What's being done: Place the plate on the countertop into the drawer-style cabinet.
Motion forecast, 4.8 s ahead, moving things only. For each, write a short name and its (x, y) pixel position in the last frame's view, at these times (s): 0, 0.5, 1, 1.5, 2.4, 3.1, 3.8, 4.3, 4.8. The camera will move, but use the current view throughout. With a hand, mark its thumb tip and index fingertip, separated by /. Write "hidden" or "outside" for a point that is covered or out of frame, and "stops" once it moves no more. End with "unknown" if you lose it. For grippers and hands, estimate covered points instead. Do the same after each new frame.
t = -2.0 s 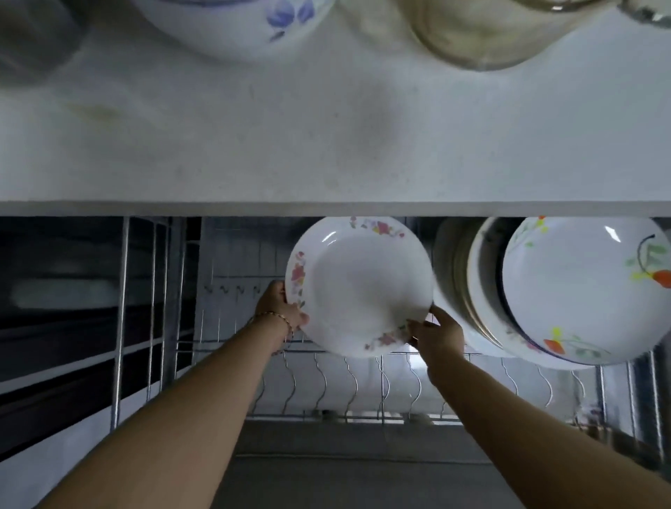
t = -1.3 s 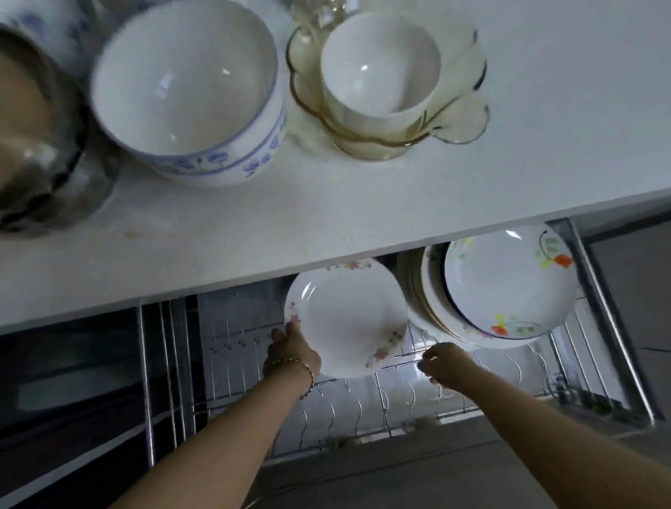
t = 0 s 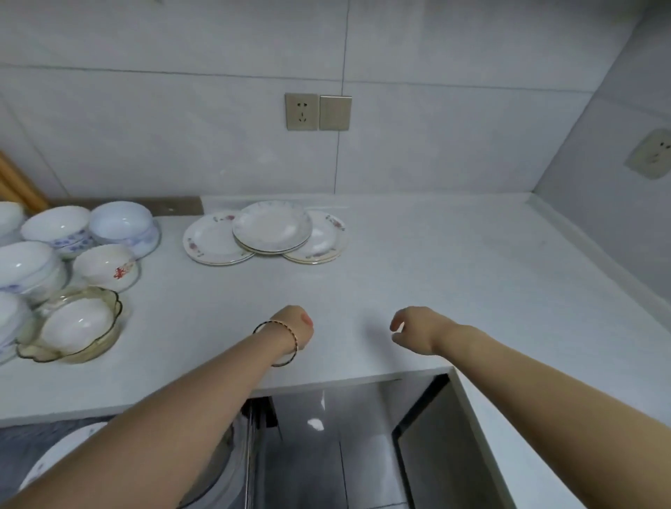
white plates with pale blue patterned rims: (272, 227) (272, 227) (274, 228) (278, 233) (273, 399) outside outside (88, 481) (74, 482)
left hand: (301, 329)/(309, 333) (274, 266)/(270, 262) (247, 246)/(249, 245) (248, 242)/(252, 242) (206, 443)/(210, 420) outside outside (13, 500)/(23, 482) (6, 508)/(16, 494)
right hand: (394, 331)/(390, 323) (342, 249)/(340, 248) (301, 219)/(307, 227) (304, 220)/(309, 226) (323, 373)/(330, 367) outside/(164, 497) outside (113, 503)/(133, 481) (101, 506)/(122, 494)

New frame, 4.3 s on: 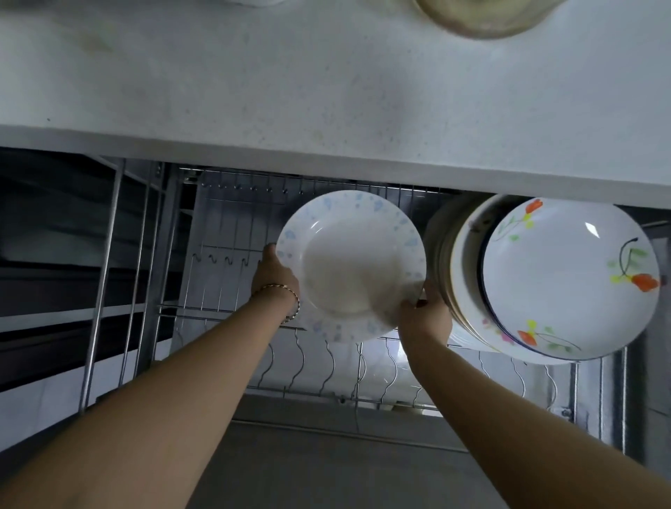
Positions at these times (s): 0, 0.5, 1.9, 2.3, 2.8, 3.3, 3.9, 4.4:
white plates with pale blue patterned rims: (351, 265) (351, 269) hidden hidden hidden hidden (327, 255) (327, 255)
left hand: (280, 270)/(275, 249) (296, 287)/(291, 268) unknown
right hand: (408, 305)/(415, 282) (421, 316)/(425, 301) unknown

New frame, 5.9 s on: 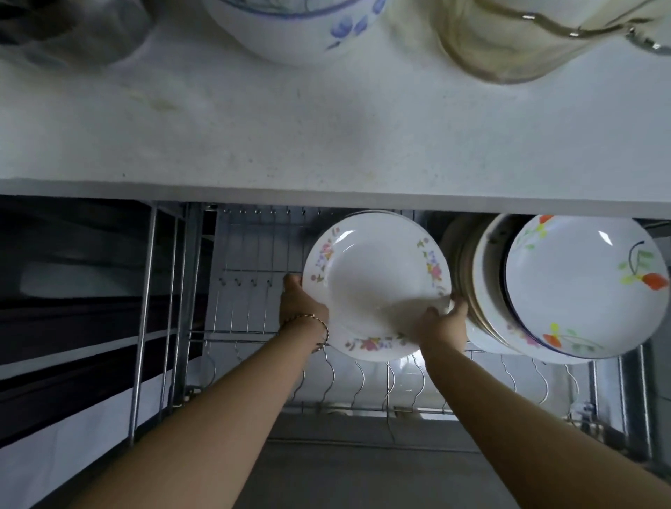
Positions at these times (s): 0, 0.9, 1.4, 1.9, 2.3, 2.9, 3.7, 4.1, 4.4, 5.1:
gold-rimmed floral plates: (376, 285) (381, 295) (369, 270) stops
left hand: (310, 302)/(302, 278) (325, 298)/(314, 285) outside outside outside outside outside outside unknown
right hand: (437, 311)/(450, 294) (435, 333)/(436, 345) outside unknown

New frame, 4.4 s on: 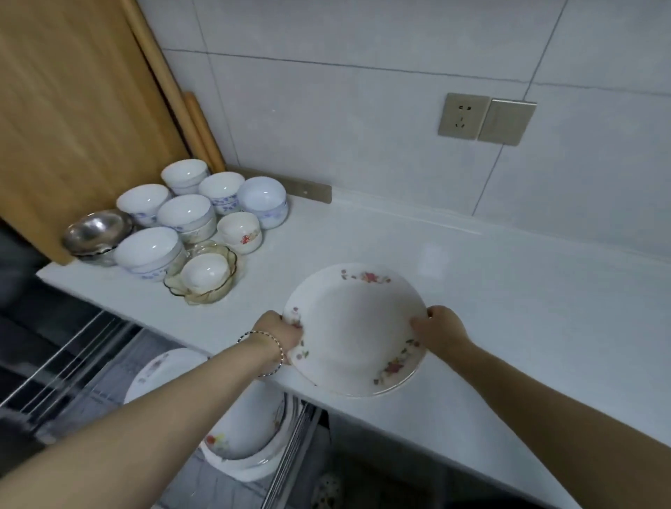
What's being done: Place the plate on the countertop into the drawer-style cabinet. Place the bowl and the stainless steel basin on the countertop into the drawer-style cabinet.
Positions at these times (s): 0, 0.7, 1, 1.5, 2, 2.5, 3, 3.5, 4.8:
white plates with red flower sprays: (355, 330) (135, 445) (101, 433) (134, 407) (162, 402) (169, 390) stops
amber glass dish with small white bowl: (202, 273) (202, 273) (202, 273) (202, 273) (202, 273) (202, 273) (202, 273) (210, 275) (117, 341)
left hand: (301, 327)/(294, 333) (59, 444)/(63, 445) (39, 422)/(43, 420) (93, 391)/(94, 391) (137, 382)/(132, 383) (142, 374)/(146, 366) (133, 361)/(144, 362) (99, 322)/(111, 323) (64, 337)/(74, 333)
right hand: (416, 322)/(419, 335) (189, 444)/(181, 465) (152, 437)/(137, 454) (169, 411)/(173, 417) (184, 423)/(188, 426) (185, 412)/(206, 409) (168, 378)/(170, 383) (190, 294)/(215, 297) (104, 365)/(119, 360)

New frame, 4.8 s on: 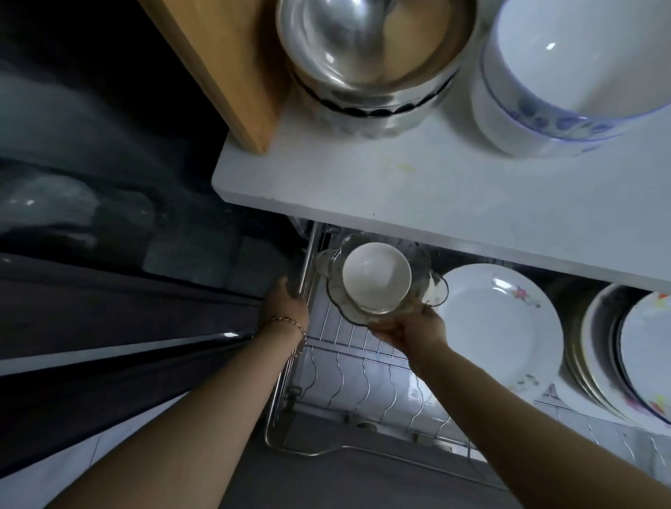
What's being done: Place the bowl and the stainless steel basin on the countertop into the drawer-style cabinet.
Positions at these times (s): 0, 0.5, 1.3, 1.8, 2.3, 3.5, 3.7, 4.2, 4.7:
stack of blue-flowered white bowls: (582, 65) (582, 65) (582, 65) (605, 155) outside outside outside outside outside
left hand: (289, 290)/(282, 275) (290, 310)/(301, 310) (535, 120)/(464, 126) (566, 155)/(535, 113) outside (610, 425)/(595, 402) (618, 430)/(616, 395) (615, 433)/(633, 420) outside
right hand: (389, 322)/(391, 306) (387, 307)/(391, 295) (597, 163)/(587, 209) outside outside outside outside outside outside

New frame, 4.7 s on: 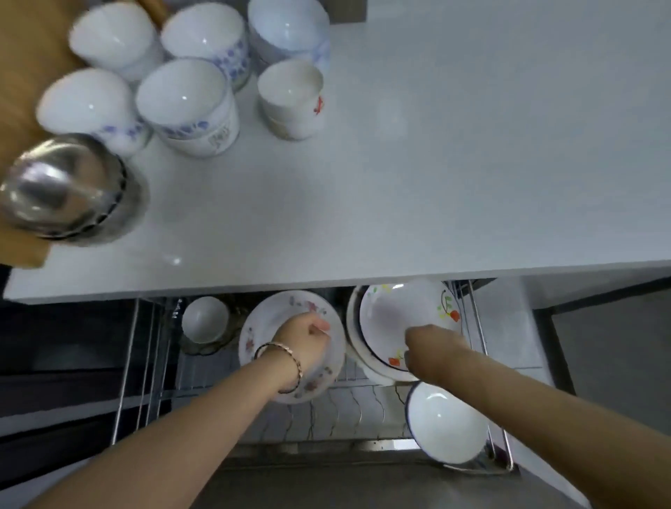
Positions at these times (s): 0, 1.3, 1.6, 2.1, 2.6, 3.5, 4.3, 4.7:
stack of stainless steel bowls: (69, 189) (124, 383) (187, 420) (223, 422) (215, 414) stops
stack of blue-rimmed white bowls: (189, 105) (189, 105) (189, 105) (189, 105) (189, 105) (212, 170) (453, 434) (453, 424)
left hand: (322, 334)/(335, 330) (97, 406)/(101, 372) (166, 419)/(165, 417) (195, 431)/(196, 424) (144, 308)/(159, 304) (141, 170)/(145, 170) (405, 437)/(417, 402) (418, 419)/(414, 395)
right hand: (408, 349)/(408, 341) (151, 390)/(143, 346) (201, 423)/(218, 392) (245, 421)/(258, 423) (207, 322)/(217, 331) (233, 206)/(239, 200) (484, 407)/(468, 382) (480, 398)/(471, 381)

